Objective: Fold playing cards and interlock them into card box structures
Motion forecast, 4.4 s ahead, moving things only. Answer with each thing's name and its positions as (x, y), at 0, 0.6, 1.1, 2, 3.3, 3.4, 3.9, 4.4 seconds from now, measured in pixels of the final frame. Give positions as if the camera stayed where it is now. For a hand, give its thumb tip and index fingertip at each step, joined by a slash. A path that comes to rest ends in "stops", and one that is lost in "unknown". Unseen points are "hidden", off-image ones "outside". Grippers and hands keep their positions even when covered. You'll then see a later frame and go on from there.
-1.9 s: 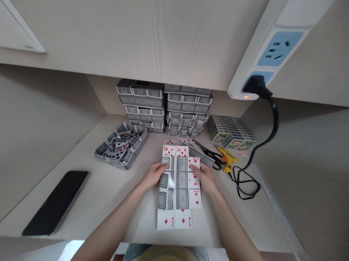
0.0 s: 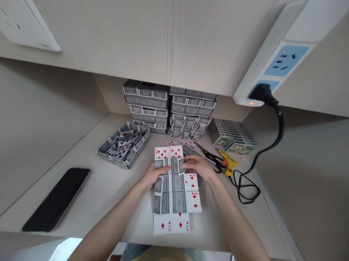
interlocked playing card panel: (171, 188) (171, 190) (170, 189) (169, 190) (172, 176) (172, 176) (171, 175) (170, 179)
left hand: (171, 168)/(171, 164) (172, 170)/(172, 167) (173, 170)/(172, 165) (173, 171)/(172, 166) (173, 172)/(172, 166) (173, 173)/(172, 166) (173, 171)/(171, 164) (172, 175)/(172, 167)
right hand: (182, 166)/(182, 162) (179, 167)/(186, 167) (179, 166)/(183, 167) (178, 171)/(187, 177) (186, 171)/(187, 174) (187, 171)/(188, 177) (191, 181)/(183, 180) (183, 180)/(182, 179)

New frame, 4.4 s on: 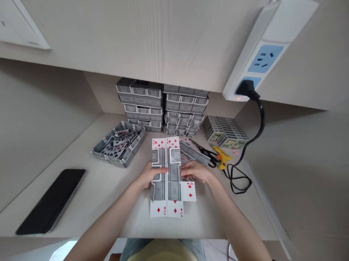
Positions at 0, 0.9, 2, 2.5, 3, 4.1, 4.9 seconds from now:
interlocked playing card panel: (167, 175) (166, 175) (164, 170) (170, 164) (168, 156) (163, 156) (165, 158)
left hand: (169, 170)/(169, 163) (170, 171)/(169, 165) (166, 166)/(164, 160) (158, 159)/(168, 161) (167, 168)/(169, 163) (168, 166)/(165, 160) (169, 170)/(168, 163)
right hand: (180, 175)/(179, 174) (176, 174)/(180, 176) (172, 175)/(173, 178) (179, 166)/(183, 169) (184, 164)/(184, 163) (182, 164)/(175, 163) (179, 167)/(175, 171)

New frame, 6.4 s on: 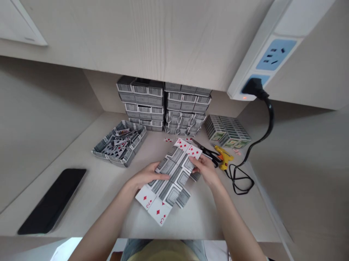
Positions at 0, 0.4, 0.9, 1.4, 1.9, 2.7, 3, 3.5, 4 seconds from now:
interlocked playing card panel: (170, 177) (178, 149) (151, 151) (156, 153) (156, 153) (155, 153) (159, 152) (168, 158) (169, 153)
left hand: (167, 178)/(170, 169) (147, 155)/(166, 151) (166, 159)/(164, 152) (169, 163)/(165, 178) (169, 164)/(165, 179) (173, 169)/(167, 183) (170, 168)/(166, 180) (165, 172)/(153, 183) (169, 169)/(172, 174)
right hand: (192, 159)/(190, 155) (199, 153)/(201, 148) (178, 164)/(177, 159) (177, 166)/(177, 165) (176, 167)/(176, 170) (177, 160)/(178, 171) (177, 167)/(175, 176) (185, 170)/(183, 162) (183, 167)/(183, 167)

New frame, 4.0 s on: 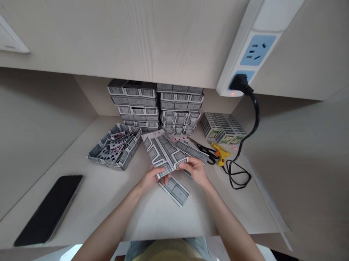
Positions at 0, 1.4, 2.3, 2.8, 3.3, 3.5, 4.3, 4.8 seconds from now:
interlocked playing card panel: (165, 153) (175, 149) (175, 157) (175, 157) (177, 157) (177, 157) (176, 158) (179, 155)
right hand: (179, 166)/(180, 166) (196, 175)/(184, 162) (191, 164)/(189, 159) (191, 163)/(189, 157) stops

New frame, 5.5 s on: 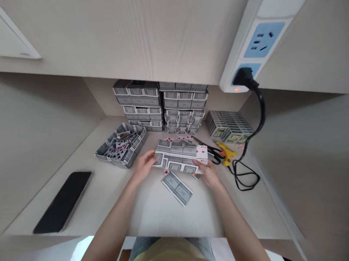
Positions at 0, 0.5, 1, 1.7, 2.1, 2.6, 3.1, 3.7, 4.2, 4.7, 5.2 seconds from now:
interlocked playing card panel: (178, 157) (172, 166) (173, 175) (172, 172) (171, 177) (171, 183) (170, 182) (169, 180) (169, 177) (170, 173) (171, 175)
left hand: (157, 156)/(159, 154) (161, 157)/(164, 157) (166, 165)/(168, 162) (163, 163)/(163, 161) (164, 166)/(166, 164) (166, 170)/(168, 169) (165, 169)/(167, 168) (164, 168)/(165, 167) (164, 167)/(165, 165) (163, 163)/(163, 161) (165, 165)/(166, 162)
right hand: (195, 161)/(194, 157) (198, 159)/(190, 158) (191, 164)/(191, 164) (199, 162)/(194, 161) (199, 176)/(189, 158) (193, 183)/(189, 175) (190, 175)/(192, 174) (188, 176)/(186, 175) (185, 169)/(189, 173) (185, 171)/(187, 175) (188, 169)/(186, 172)

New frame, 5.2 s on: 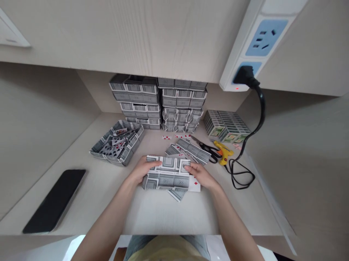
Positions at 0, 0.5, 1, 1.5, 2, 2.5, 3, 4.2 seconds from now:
interlocked playing card panel: (168, 173) (178, 159) (170, 149) (174, 152) (173, 152) (172, 151) (172, 151) (174, 154)
left hand: (162, 163)/(163, 161) (161, 162)/(169, 162) (162, 159)/(163, 156) (170, 165)/(171, 158) (169, 164)/(169, 161) (168, 164)/(168, 162) (168, 165)/(168, 164) (169, 167)/(169, 168)
right hand: (185, 168)/(183, 170) (195, 159)/(194, 164) (190, 164)/(188, 160) (194, 159)/(193, 160) (208, 153)/(191, 149) (197, 156)/(186, 156) (194, 158)/(188, 157) (197, 155)/(185, 163)

